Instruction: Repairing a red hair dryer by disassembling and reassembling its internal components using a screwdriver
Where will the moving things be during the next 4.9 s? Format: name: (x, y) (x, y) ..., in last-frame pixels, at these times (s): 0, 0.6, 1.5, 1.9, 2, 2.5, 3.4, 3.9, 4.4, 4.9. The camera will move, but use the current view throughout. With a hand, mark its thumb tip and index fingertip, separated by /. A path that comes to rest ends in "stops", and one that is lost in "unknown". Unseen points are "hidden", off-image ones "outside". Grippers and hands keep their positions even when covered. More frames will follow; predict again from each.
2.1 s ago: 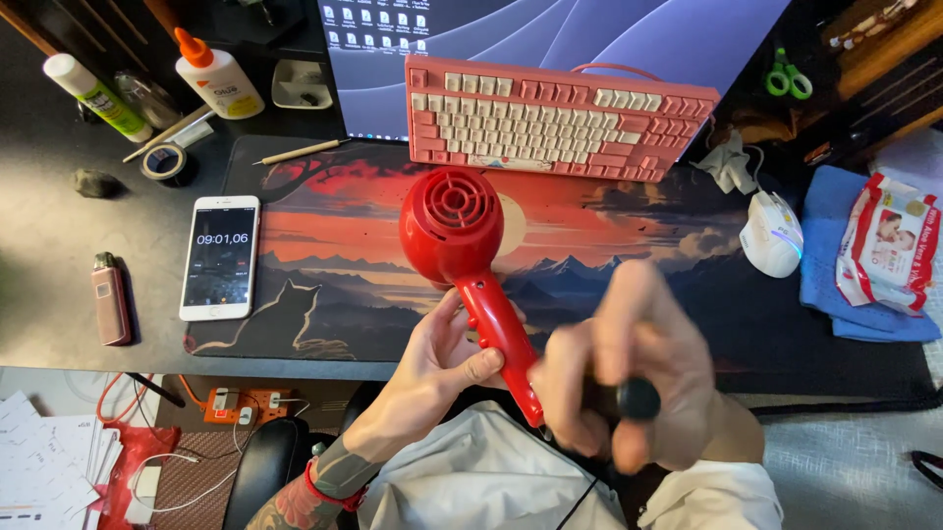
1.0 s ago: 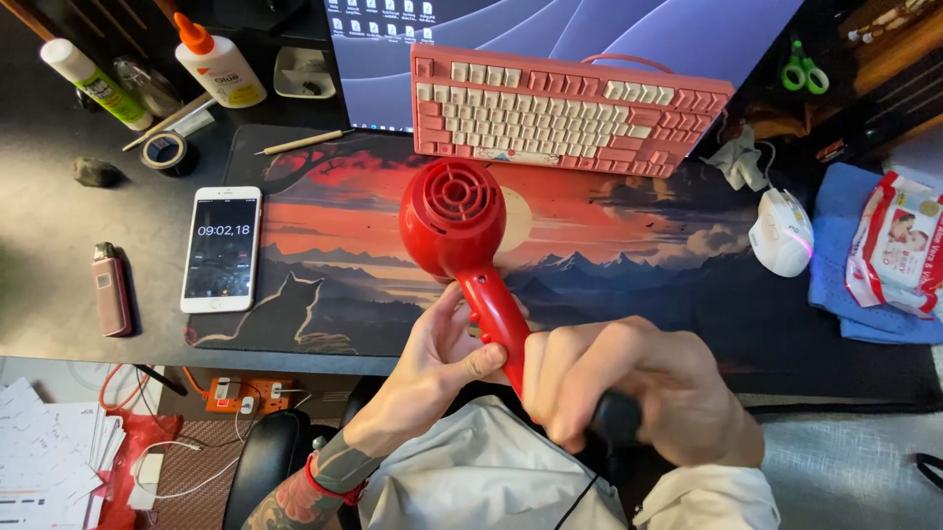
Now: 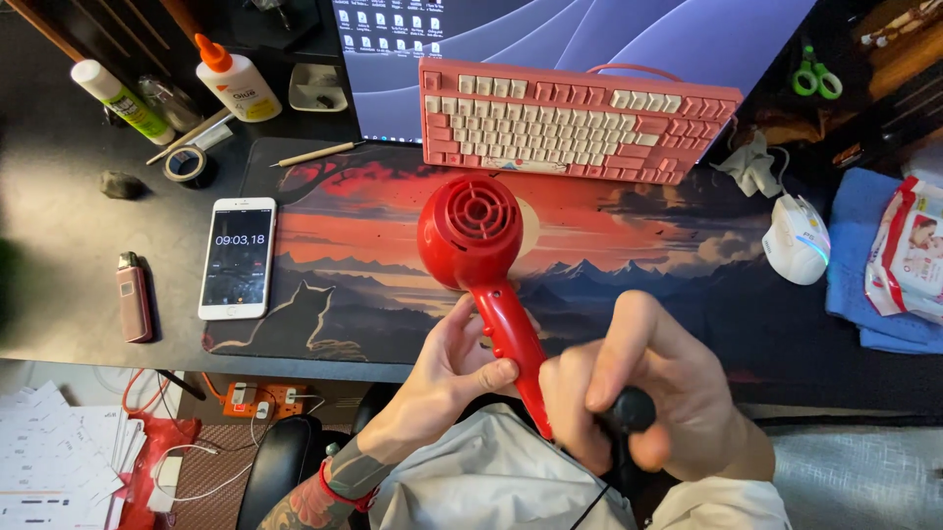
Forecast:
red hair dryer: (479, 265) (481, 265) (454, 239) (467, 243) (465, 242) (495, 238) (478, 225) (468, 226) (461, 223) (475, 235)
black-handled screwdriver: (609, 411) (629, 407) (599, 356) (582, 354) (573, 366) (560, 387) (537, 396) (539, 396) (536, 398) (538, 409)
left hand: (512, 364)/(514, 303) (517, 362)/(517, 303) (492, 334)/(485, 280) (492, 327)/(480, 282) (492, 330)/(471, 282) (504, 337)/(488, 277) (489, 331)/(467, 269) (484, 330)/(460, 270) (481, 330)/(455, 270) (483, 342)/(464, 280)
right hand: (653, 452)/(607, 401) (660, 457)/(629, 394) (623, 372)/(617, 346) (587, 372)/(580, 339) (584, 387)/(579, 358) (557, 405)/(562, 381) (536, 381)/(521, 412) (535, 395)/(533, 403) (534, 410)/(523, 381) (532, 414)/(524, 401)

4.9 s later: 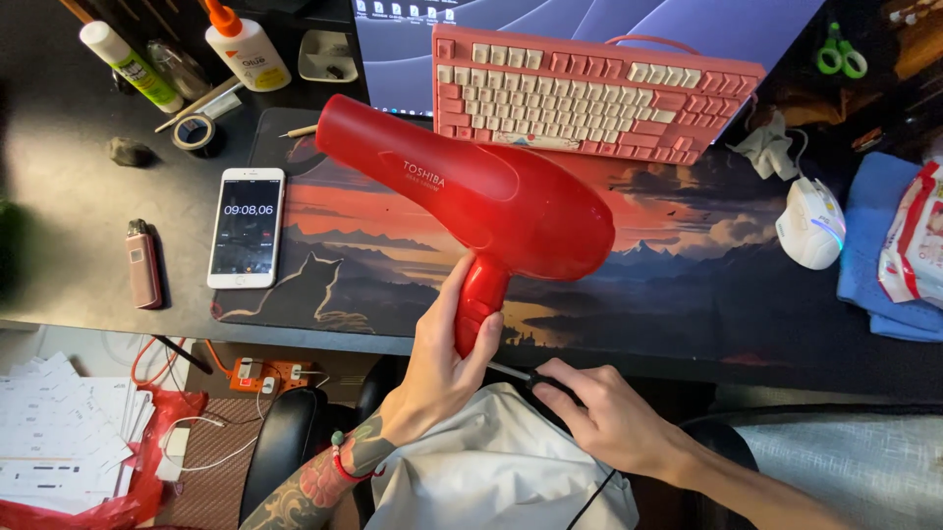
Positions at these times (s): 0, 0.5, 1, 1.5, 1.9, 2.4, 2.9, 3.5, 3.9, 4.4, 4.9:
red hair dryer: (486, 209) (497, 215) (456, 201) (458, 191) (477, 203) (496, 212) (502, 217) (502, 222) (556, 265) (485, 313) (485, 310)
black-handled screwdriver: (545, 384) (552, 384) (574, 348) (673, 229) (682, 243) stops
left hand: (492, 316)/(474, 255) (505, 320)/(487, 261) (477, 318)/(444, 251) (434, 293)/(448, 234) (488, 307)/(472, 236) (518, 329)/(494, 248) (521, 363)/(495, 262) (522, 368)/(493, 261) (540, 365)/(514, 317) (461, 365)/(466, 318) (462, 356)/(464, 311)
right hand: (538, 391)/(530, 379) (539, 382)/(564, 410) (569, 359)/(559, 349) (635, 252)/(640, 238) (492, 293)/(476, 276) (494, 295)/(488, 293) (500, 325)/(495, 296) (502, 327)/(502, 284) (511, 294)/(506, 282) (498, 309)/(484, 294) (504, 316)/(479, 294)

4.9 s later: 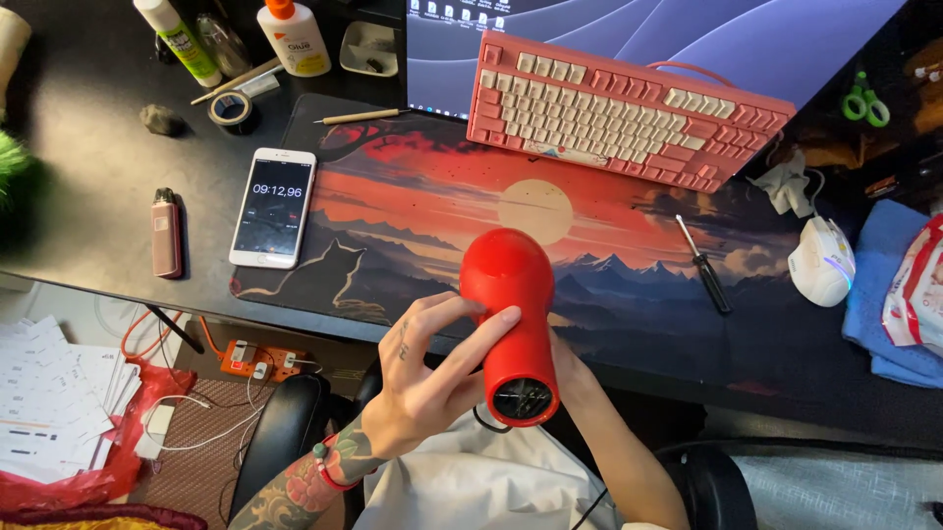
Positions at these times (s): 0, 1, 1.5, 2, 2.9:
red hair dryer: (511, 314) (432, 303) (448, 281) (618, 197) (814, 334)
left hand: (501, 354)/(507, 310) (394, 230)/(436, 224) (394, 225)/(433, 224) (548, 437)/(562, 361) (512, 389)/(518, 412)
right hand: (522, 323)/(498, 299) (473, 361)/(462, 307) (485, 342)/(472, 318) (651, 299)/(575, 287) (804, 390)/(747, 323)

